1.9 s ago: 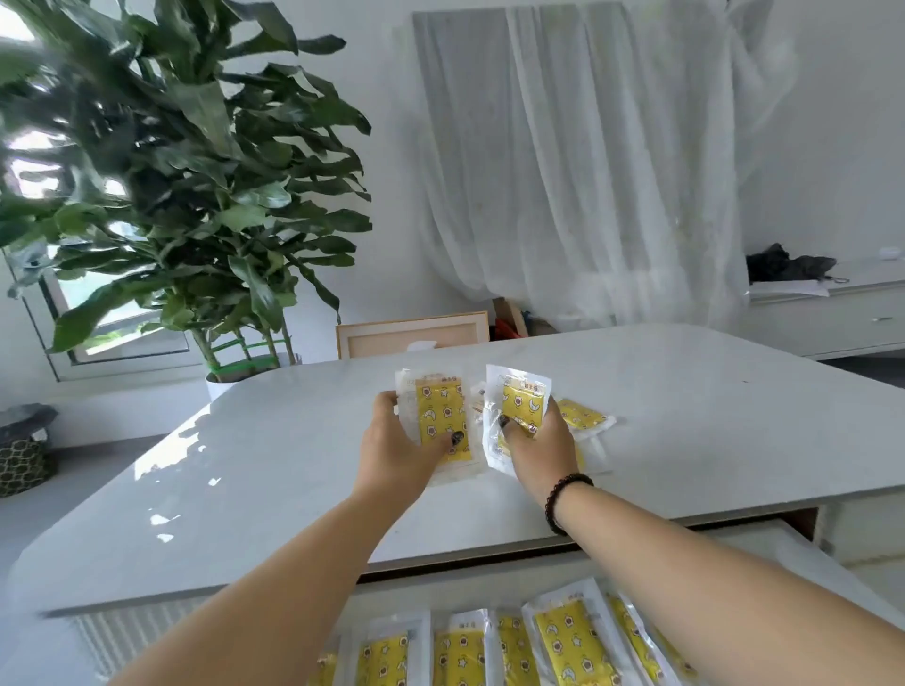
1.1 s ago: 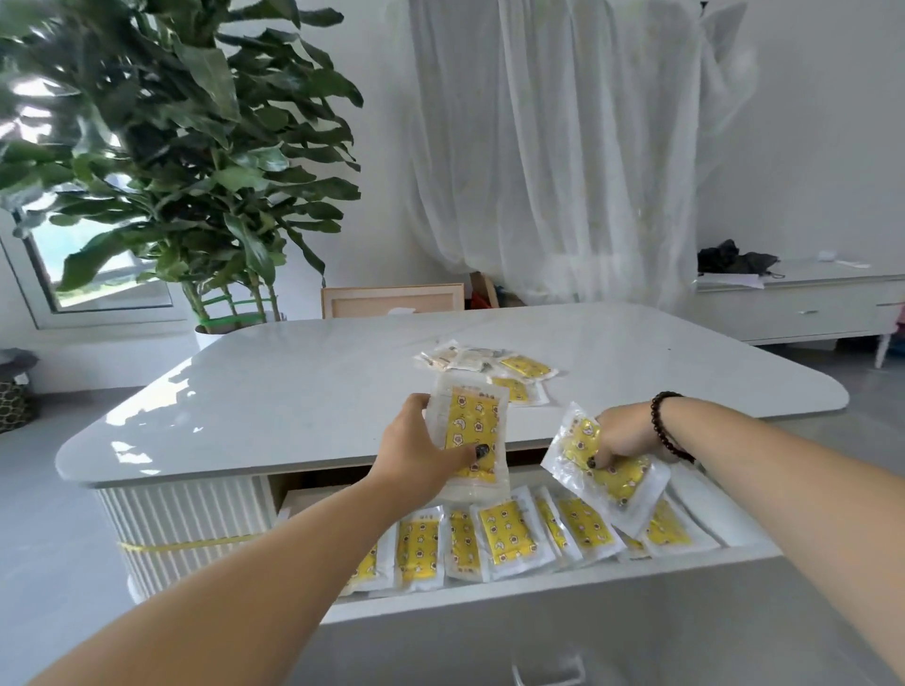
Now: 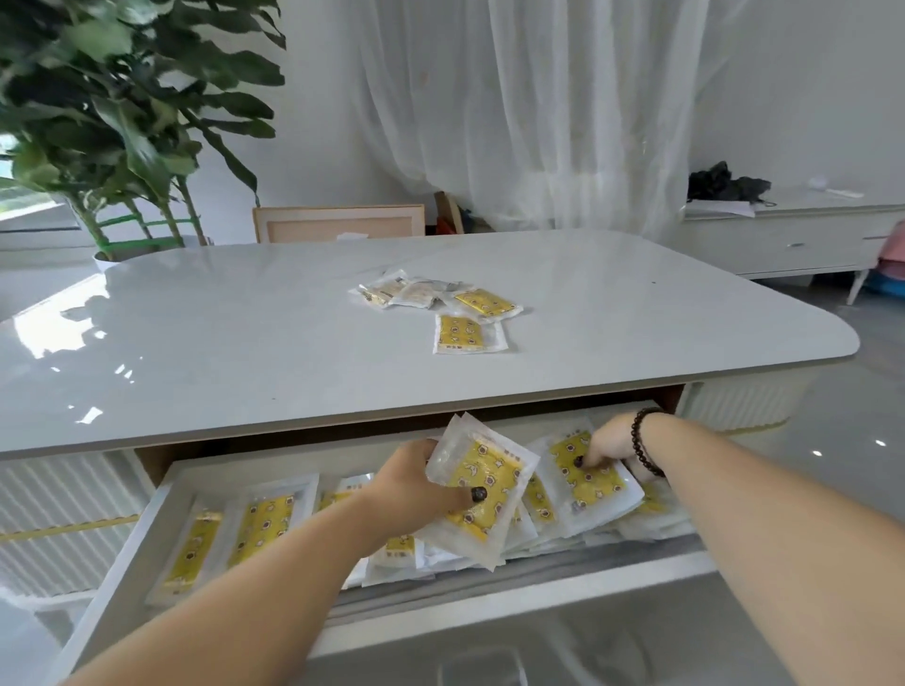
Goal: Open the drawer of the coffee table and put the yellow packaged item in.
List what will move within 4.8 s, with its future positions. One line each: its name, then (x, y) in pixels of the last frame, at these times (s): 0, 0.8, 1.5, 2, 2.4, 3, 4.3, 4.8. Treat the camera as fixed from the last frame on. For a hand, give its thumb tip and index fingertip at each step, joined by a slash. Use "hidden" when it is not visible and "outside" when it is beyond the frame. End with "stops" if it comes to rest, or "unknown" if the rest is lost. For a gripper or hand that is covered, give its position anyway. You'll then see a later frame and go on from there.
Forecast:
small stack of yellow packets: (481, 488) (467, 459) (461, 463) (363, 493) (368, 513) stops
yellow packets in clear wrap: (587, 472) (556, 480) stops
yellow packet in clear wrap: (421, 293) (421, 293) (421, 293) (421, 293) (421, 293) (421, 293) (415, 292) (374, 346)
yellow packet in clear wrap: (382, 290) (382, 290) (382, 290) (382, 290) (382, 290) (382, 290) (365, 299) (309, 350)
yellow packet in clear wrap: (485, 303) (485, 303) (485, 303) (485, 303) (485, 303) (485, 303) (474, 297) (470, 340)
yellow packet in clear wrap: (465, 332) (465, 332) (465, 332) (465, 332) (465, 332) (465, 332) (459, 322) (443, 374)
left hand: (483, 493)/(468, 462) (455, 476)/(444, 457) (394, 468)/(403, 452) (201, 488)/(220, 473) (209, 491)/(235, 474) (283, 423)/(310, 406) (417, 311)/(421, 296) (383, 382)/(379, 343)
right hand: (588, 455)/(598, 449) (498, 458)/(495, 460) (471, 460)/(485, 434) (368, 483)/(389, 471) (370, 503)/(382, 499) (411, 426)/(412, 440) (444, 317)/(453, 315) (425, 374)/(440, 354)

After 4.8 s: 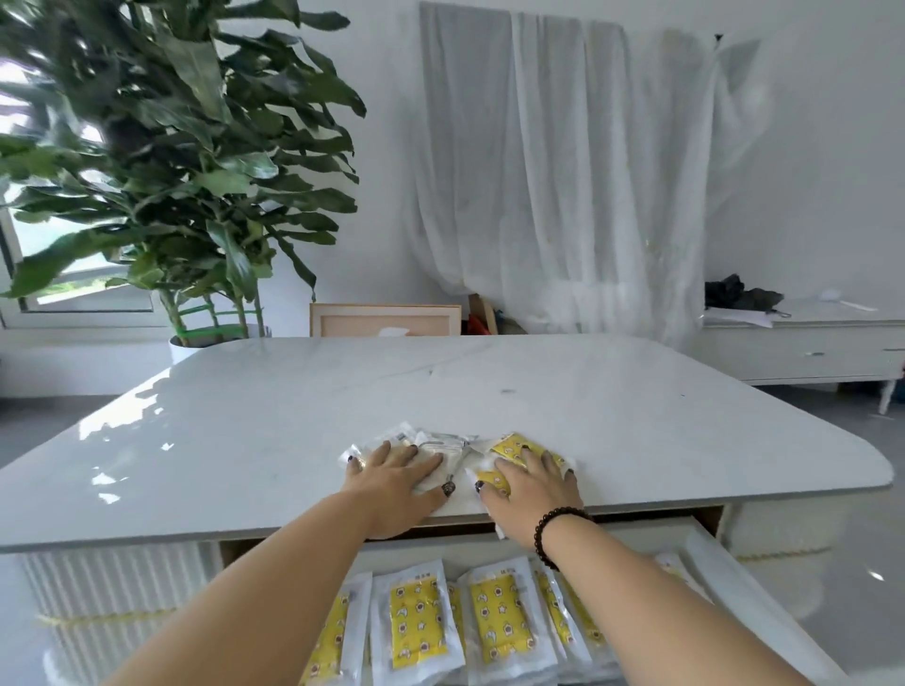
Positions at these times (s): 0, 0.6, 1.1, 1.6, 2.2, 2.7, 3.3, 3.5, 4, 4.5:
yellow packet in clear wrap: (438, 453) (420, 471) (399, 482) (419, 474) (388, 435) (402, 438) (462, 463) (484, 465) (484, 470) (469, 466)
yellow packet in clear wrap: (379, 453) (389, 484) (370, 505) (367, 504) (362, 503) (362, 503) (374, 484) (378, 481) (409, 482) (399, 462)
yellow packet in clear wrap: (525, 453) (521, 469) (501, 466) (507, 442) (519, 467) (530, 490) stops
left hand: (446, 489)/(439, 449) (386, 466)/(408, 461) (344, 480)/(370, 483) (418, 489)/(410, 445) (357, 449)/(365, 456) (385, 442)/(395, 440) (380, 477)/(362, 460) (362, 493)/(336, 444) (394, 497)/(379, 491) (381, 467)/(409, 463)
right hand: (484, 483)/(493, 462) (537, 517)/(498, 489) (521, 478)/(502, 485) (513, 437)/(511, 433) (471, 465)/(485, 441) (424, 438)/(424, 434) (474, 461)/(488, 444) (497, 462)/(503, 443) (492, 467)/(499, 450) (489, 458)/(487, 436)

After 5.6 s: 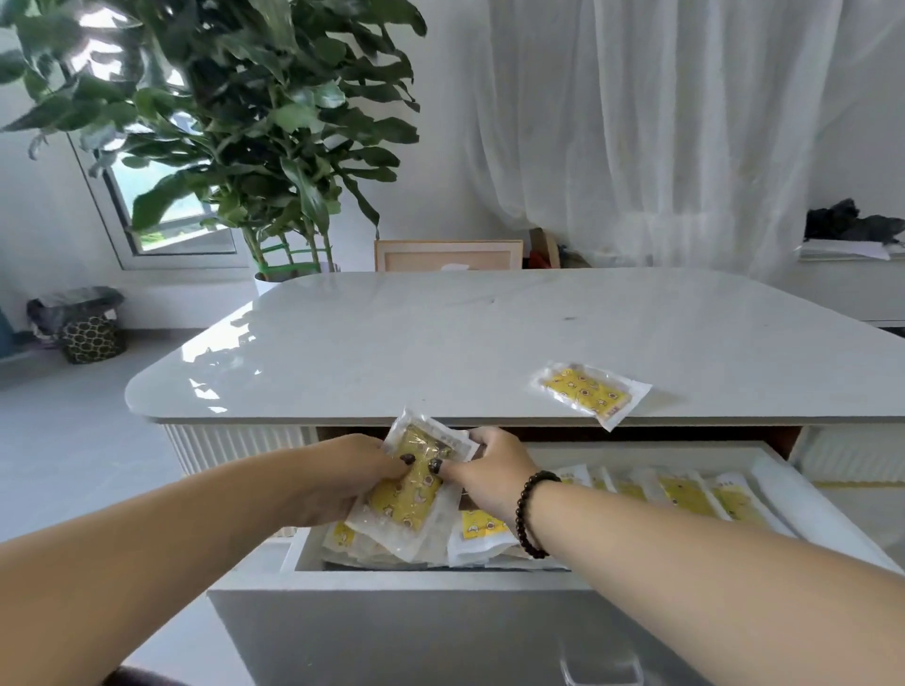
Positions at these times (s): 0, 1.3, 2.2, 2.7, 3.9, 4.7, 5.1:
yellow packet in clear wrap: (414, 484) (443, 497) (439, 509) stops
yellow packet in clear wrap: (385, 504) (434, 516) hidden hidden hidden hidden hidden
yellow packet in clear wrap: (588, 390) (588, 390) (576, 382) (567, 357) (534, 340) (565, 314) (518, 383)
yellow packet in clear wrap: hidden hidden hidden (580, 393) (551, 369) (458, 375) (484, 388)
left hand: (410, 470)/(426, 483) (435, 452)/(426, 467) (490, 420)/(505, 440) (500, 407)/(511, 421) (491, 390)/(501, 414) (461, 360)/(482, 356) (477, 317)/(532, 360)
right hand: (433, 466)/(452, 442) (484, 477)/(482, 475) (626, 404)/(613, 411) (613, 346)/(616, 364) (579, 364)/(574, 383) (585, 317)/(581, 318) (500, 404)/(509, 375)

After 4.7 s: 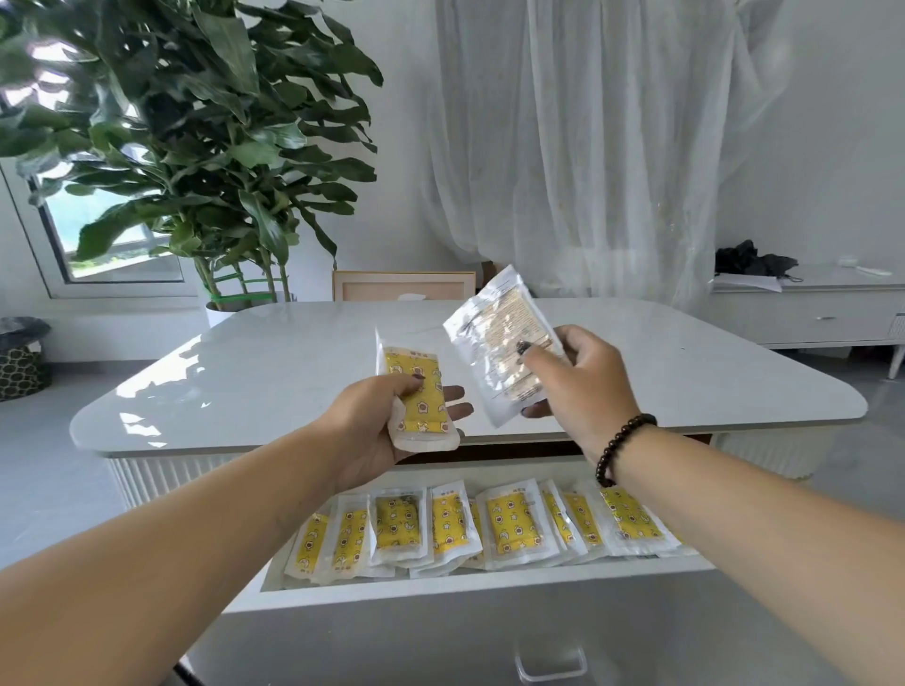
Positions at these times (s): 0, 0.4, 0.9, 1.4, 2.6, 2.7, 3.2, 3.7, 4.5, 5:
white coffee table drawer: (509, 576) (509, 576) (509, 576) (509, 576) (509, 576) (509, 576) (514, 607) (511, 576) (504, 502) (499, 492)
yellow packet in clear wrap: (506, 342) (468, 401) (482, 410) (612, 455) (590, 511) (591, 510) hidden hidden hidden hidden
yellow packet in clear wrap: (417, 397) (441, 408) (470, 422) (615, 466) (592, 521) (594, 520) hidden hidden hidden hidden
left hand: (420, 384)/(438, 380) (433, 346)/(482, 382) (471, 377)/(488, 399) (477, 408)/(485, 416) (482, 457)/(489, 462) (473, 457)/(481, 456) (416, 612)/(421, 582) (382, 537)/(392, 536) (400, 451)/(392, 421) (399, 443)/(390, 414)
right hand: (523, 344)/(521, 345) (454, 420)/(462, 395) (476, 407)/(480, 408) (610, 454)/(618, 449) (600, 491)/(615, 470) (592, 482)/(600, 468) (546, 583)/(538, 564) (532, 526)/(523, 518) (552, 450)/(533, 417) (552, 436)/(529, 414)

